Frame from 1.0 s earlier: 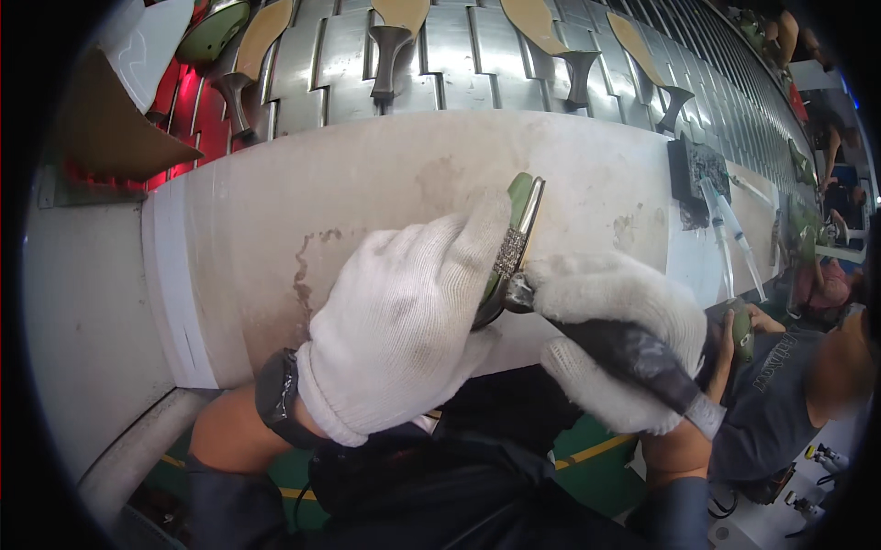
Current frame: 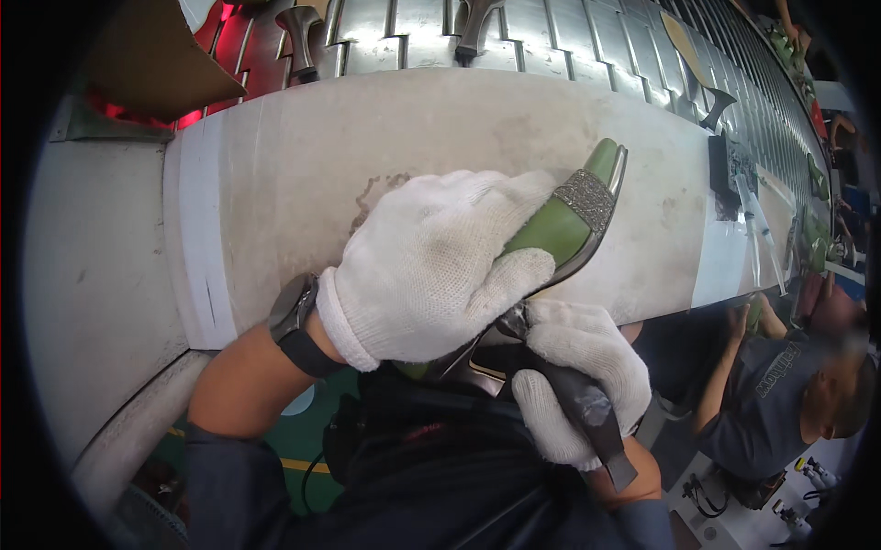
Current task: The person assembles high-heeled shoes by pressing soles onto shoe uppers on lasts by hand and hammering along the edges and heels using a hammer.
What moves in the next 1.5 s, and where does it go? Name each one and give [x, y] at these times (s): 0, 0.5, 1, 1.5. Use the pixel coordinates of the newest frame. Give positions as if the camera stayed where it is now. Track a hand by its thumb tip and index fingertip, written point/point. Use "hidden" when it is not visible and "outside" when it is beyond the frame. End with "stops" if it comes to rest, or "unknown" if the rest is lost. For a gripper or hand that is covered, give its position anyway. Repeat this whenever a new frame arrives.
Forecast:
green high-heeled shoe with rhinestone band: [534, 258] [524, 243] [531, 234] [642, 360]
dark metal cobbler's hammer: [574, 392] [645, 380] [686, 178] [666, 266]
left hand: [529, 258]/[544, 179] [538, 272]/[540, 154] [546, 263]/[540, 169] [624, 378]/[789, 206]
right hand: [519, 367]/[539, 333] [572, 345]/[591, 305] [646, 157]/[621, 142] [632, 249]/[622, 221]

